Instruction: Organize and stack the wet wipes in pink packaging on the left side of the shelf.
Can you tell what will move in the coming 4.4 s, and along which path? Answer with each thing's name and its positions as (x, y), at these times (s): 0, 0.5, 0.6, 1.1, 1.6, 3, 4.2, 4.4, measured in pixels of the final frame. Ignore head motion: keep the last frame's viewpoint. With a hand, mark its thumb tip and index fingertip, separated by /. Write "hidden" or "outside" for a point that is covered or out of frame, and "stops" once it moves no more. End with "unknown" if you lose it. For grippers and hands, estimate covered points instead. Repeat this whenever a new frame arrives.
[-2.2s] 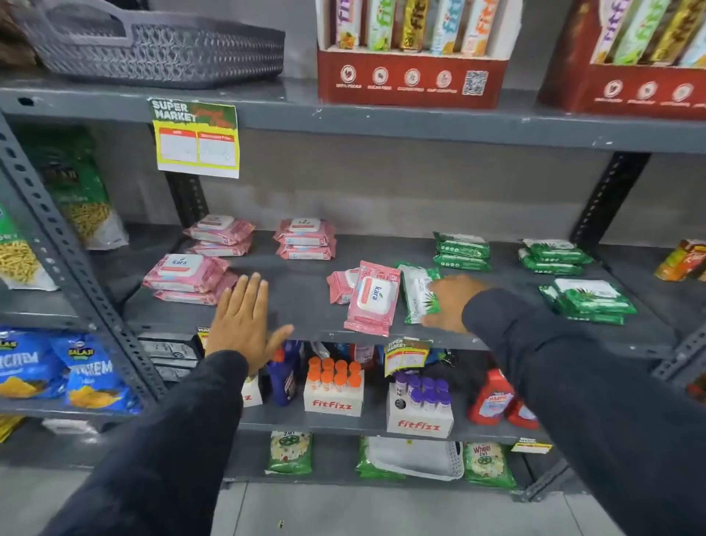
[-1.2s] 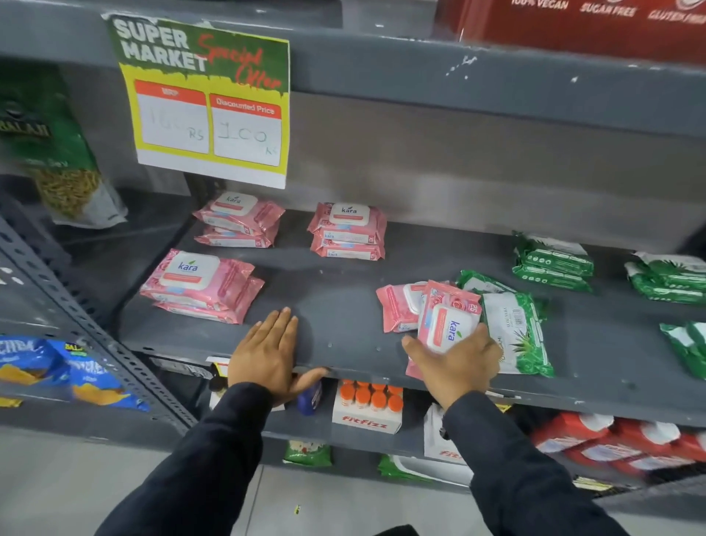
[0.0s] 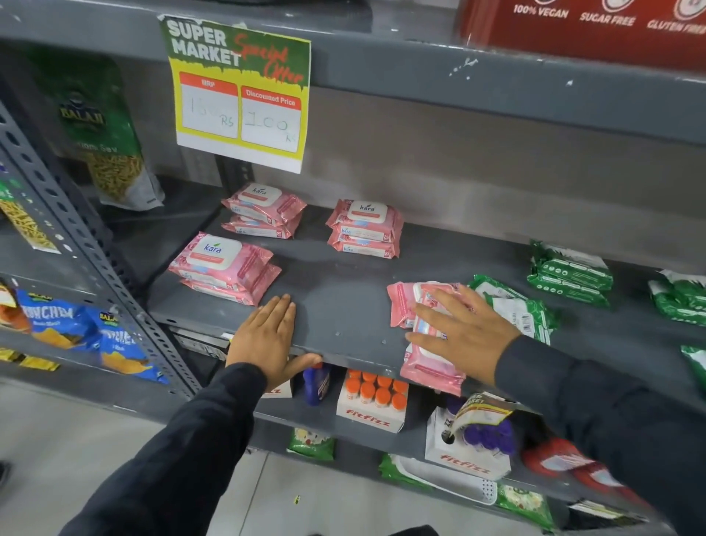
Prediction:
pink Kara wet wipes pack: (438, 345) (356, 275) (333, 274) (334, 293) (338, 292) (328, 293) (335, 302) (335, 302)
pink Kara wet wipes pack: (411, 302) (411, 302) (411, 302) (411, 302) (425, 302) hidden (426, 299) (415, 254)
right hand: (475, 363)/(416, 337) (366, 306)/(359, 255) (341, 300)/(344, 257) (339, 313)/(344, 257) (429, 331)/(417, 270) (338, 307)/(344, 286) (433, 324)/(418, 281) (415, 282)/(419, 242)

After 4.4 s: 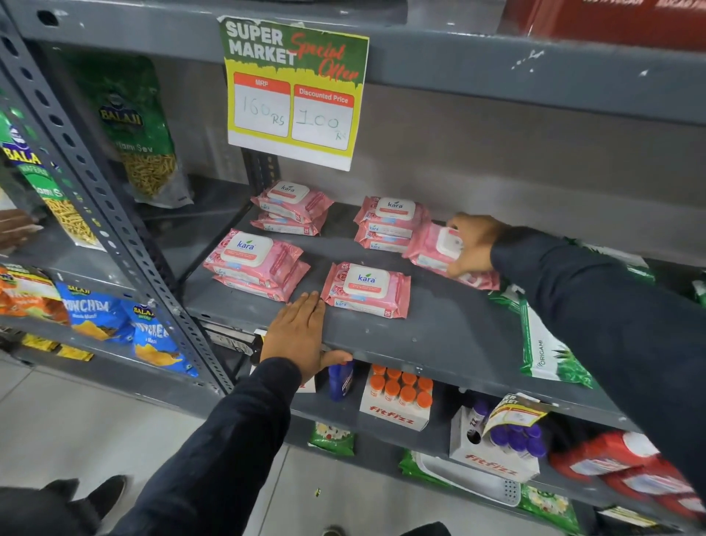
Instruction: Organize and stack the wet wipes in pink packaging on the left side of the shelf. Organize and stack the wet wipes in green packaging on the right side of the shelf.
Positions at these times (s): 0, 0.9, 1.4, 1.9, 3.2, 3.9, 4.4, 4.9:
pink Kara wet wipes pack: (449, 252) (361, 269) (350, 276) (360, 265) (365, 266) (371, 270) stops
left hand: (352, 354)/(316, 305) (351, 355)/(317, 303) (352, 353)/(316, 305) (353, 353)/(314, 309) (352, 354)/(318, 299) (419, 400)/(385, 330) (502, 410)/(473, 316) (506, 422)/(474, 318)
right hand: (448, 280)/(450, 239) (351, 260)/(363, 219) (372, 283)/(346, 256) (329, 276)/(367, 243) (380, 282)/(370, 236) (596, 301)/(607, 249) (555, 339)/(589, 317) (524, 356)/(579, 316)

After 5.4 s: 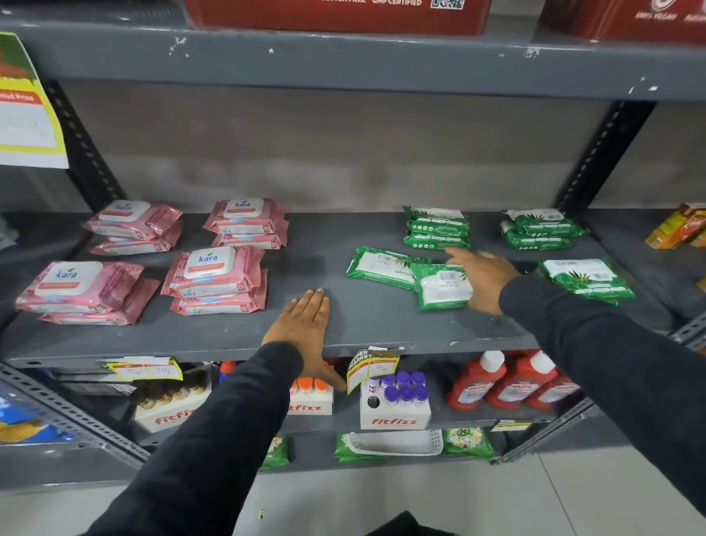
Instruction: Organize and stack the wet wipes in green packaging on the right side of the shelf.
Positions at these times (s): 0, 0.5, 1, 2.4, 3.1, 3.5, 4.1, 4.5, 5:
green wet wipes pack: (447, 286) (462, 298) (471, 297) (473, 295) (477, 296) (479, 308) stops
green wet wipes pack: (383, 267) (383, 267) (383, 267) (383, 267) (383, 267) (388, 262) (396, 248) (476, 280) (490, 288)
left hand: (350, 384)/(328, 294) (344, 379)/(329, 292) (344, 380)/(328, 291) (345, 373)/(328, 291) (344, 371)/(329, 291) (344, 367)/(328, 290) (343, 357)/(326, 289) stops
right hand: (478, 300)/(449, 247) (486, 308)/(459, 253) (478, 273)/(485, 237) (464, 315)/(480, 288) (477, 309)/(460, 258) (400, 285)/(408, 243) (418, 270)/(412, 221) (493, 304)/(479, 254) (477, 303)/(473, 246)

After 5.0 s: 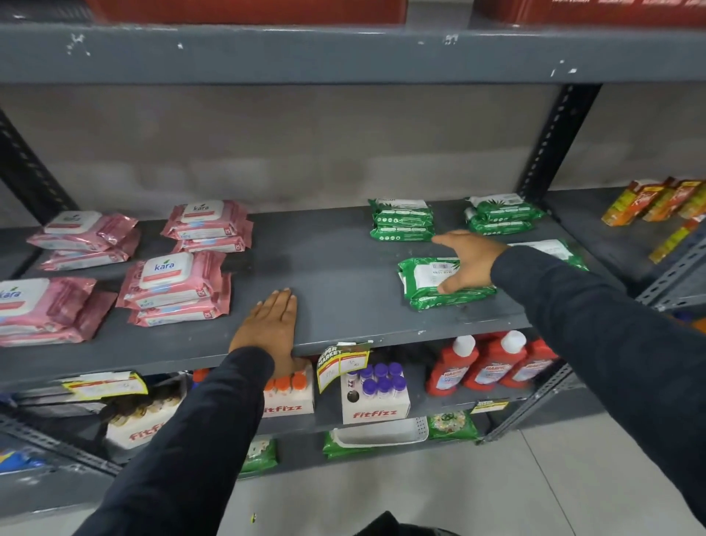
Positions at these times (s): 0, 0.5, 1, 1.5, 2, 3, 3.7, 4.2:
green wet wipes pack: (441, 276) (431, 278) (434, 276) (424, 275) (434, 277) (426, 274) (419, 276) (430, 269)
right hand: (440, 291)/(434, 236) (448, 297)/(428, 264) (406, 253)/(453, 247) (461, 289)/(432, 240) (470, 276)/(428, 247) (448, 258)/(469, 270) (397, 282)/(415, 253) (424, 255)/(437, 227)

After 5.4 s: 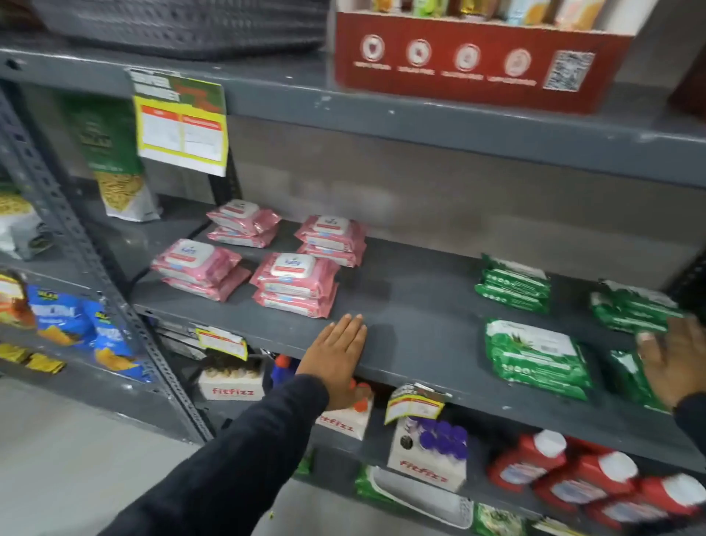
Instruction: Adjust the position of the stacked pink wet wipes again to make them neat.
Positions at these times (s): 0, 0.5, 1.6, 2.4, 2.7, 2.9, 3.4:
pink Kara wet wipes pack: (295, 273) (295, 273) (267, 267) (248, 265) (206, 252) stops
left hand: (370, 382)/(361, 320) (283, 378)/(262, 318) (262, 367)/(237, 313) (255, 363)/(236, 311) (258, 363)/(237, 311) (258, 374)/(243, 321) (266, 378)/(244, 322)
right hand: (640, 337)/(662, 343) (300, 282)/(312, 238) (279, 298)/(291, 254) (298, 317)/(300, 261) (265, 301)/(276, 237) (201, 269)/(218, 222) (181, 286)/(193, 235)

